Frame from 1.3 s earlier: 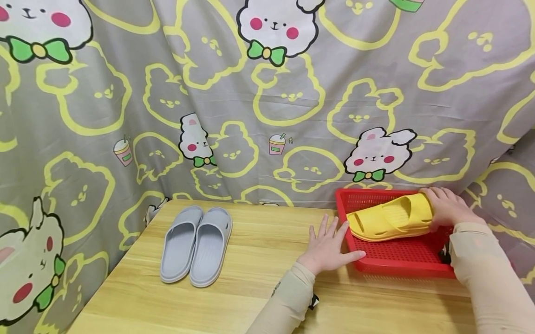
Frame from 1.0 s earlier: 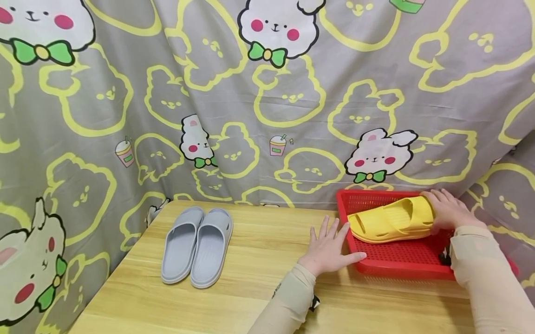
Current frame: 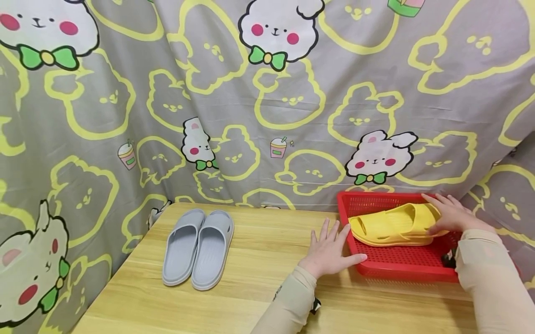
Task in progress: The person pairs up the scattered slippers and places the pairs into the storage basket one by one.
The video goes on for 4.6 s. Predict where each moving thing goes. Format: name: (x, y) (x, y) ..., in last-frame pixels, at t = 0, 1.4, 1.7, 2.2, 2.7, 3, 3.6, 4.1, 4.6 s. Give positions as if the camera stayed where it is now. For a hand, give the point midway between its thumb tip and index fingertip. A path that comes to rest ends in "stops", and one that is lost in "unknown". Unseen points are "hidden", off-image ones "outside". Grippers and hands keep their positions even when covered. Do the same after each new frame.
right hand: (429, 214) (407, 196) (403, 194) (397, 198) (389, 206) (379, 212) (351, 221) (334, 227) (319, 236)

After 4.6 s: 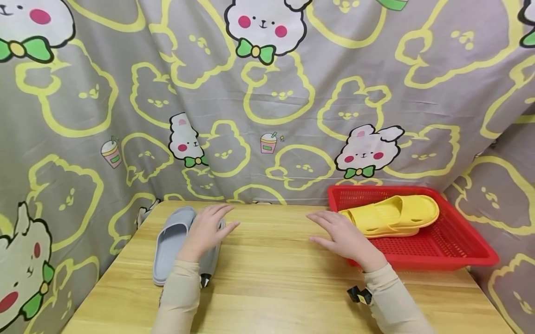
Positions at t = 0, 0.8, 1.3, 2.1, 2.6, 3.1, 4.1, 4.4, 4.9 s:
grey slipper: (209, 254) (209, 254) (209, 254) (209, 254) (209, 254) (209, 254) (209, 254) (209, 254) (196, 246)
left hand: (237, 216) (199, 209) (184, 212) (180, 212) (179, 213) (181, 215) stops
right hand: (310, 230) (284, 250) (267, 254) (245, 249) (233, 245) (222, 241) (208, 226) (205, 226) (202, 226)

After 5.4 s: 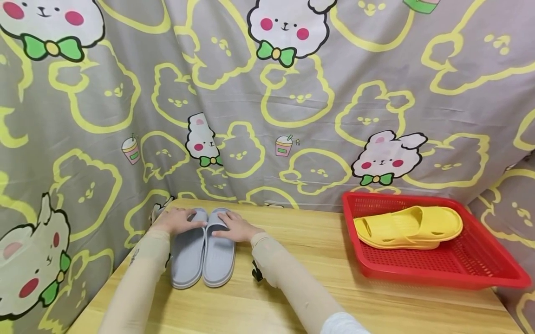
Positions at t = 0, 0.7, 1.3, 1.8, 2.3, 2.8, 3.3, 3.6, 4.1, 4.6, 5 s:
grey slipper: (190, 248) (191, 254) (192, 253) (193, 245) (193, 238) (192, 236) (194, 231) stops
grey slipper: (220, 248) (223, 250) (225, 251) (229, 249) (231, 245) (235, 241) (240, 237) (245, 235) (250, 232) (257, 227) (263, 227)
left hand: (200, 217) (201, 225) (202, 224) (199, 218) (195, 213) (193, 211) (189, 208) (187, 207) (183, 208) (178, 209) (176, 210)
right hand: (215, 223) (221, 220) (223, 219) (226, 217) (232, 215) (237, 215) (242, 212) (246, 209) (253, 208) (264, 204) (274, 203)

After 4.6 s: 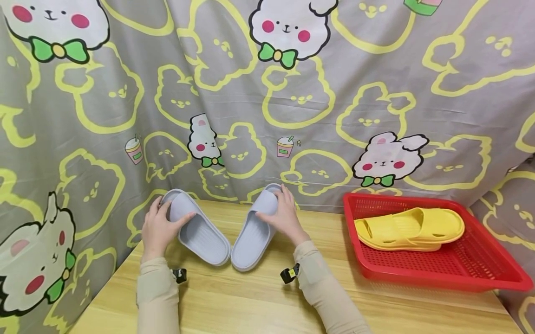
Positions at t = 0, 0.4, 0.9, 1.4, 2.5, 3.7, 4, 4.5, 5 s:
grey slipper: (197, 229) (199, 229) (199, 229) (200, 226) (207, 223) (218, 222) (218, 222) (215, 221) (208, 220)
grey slipper: (257, 227) (263, 227) (266, 227) (272, 222) (271, 213) (267, 211) (265, 212) (259, 212) (254, 211)
left hand: (180, 209) (178, 210) (178, 212) (178, 213) (189, 212) (201, 212) (203, 212) (205, 212) (199, 213)
right hand: (265, 205) (275, 204) (280, 206) (287, 204) (286, 203) (280, 206) (277, 207) (272, 209) (275, 202)

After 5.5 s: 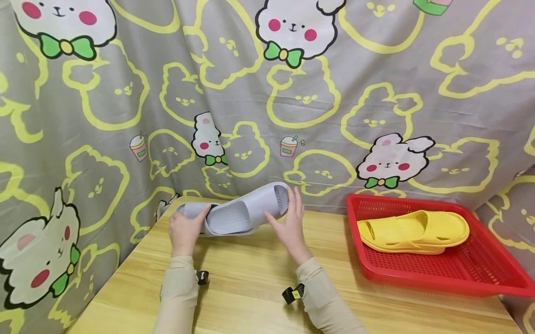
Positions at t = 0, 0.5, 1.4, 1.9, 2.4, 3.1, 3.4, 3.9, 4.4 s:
grey slipper: (203, 219) (203, 220) (205, 217) (208, 212) (207, 211) (207, 207) (206, 207) (206, 207) (213, 207)
left hand: (192, 212) (191, 213) (195, 210) (196, 210) (198, 210) (198, 209) (198, 209) (198, 205) (205, 204)
right hand: (276, 201) (273, 211) (275, 214) (272, 214) stops

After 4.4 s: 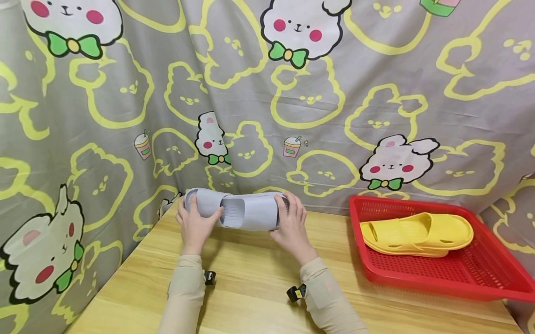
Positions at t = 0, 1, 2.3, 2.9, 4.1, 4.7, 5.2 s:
grey slipper: (216, 206) (222, 208) (225, 212) (229, 215) (231, 215) stops
grey slipper: (251, 212) (252, 214) (260, 212) (265, 214) (265, 215) (266, 215) (270, 212)
left hand: (208, 203) (215, 204) (216, 213) (216, 217) (222, 219) stops
right hand: (272, 215) (270, 218) (278, 214) (283, 214) (282, 215) (283, 215) (287, 213)

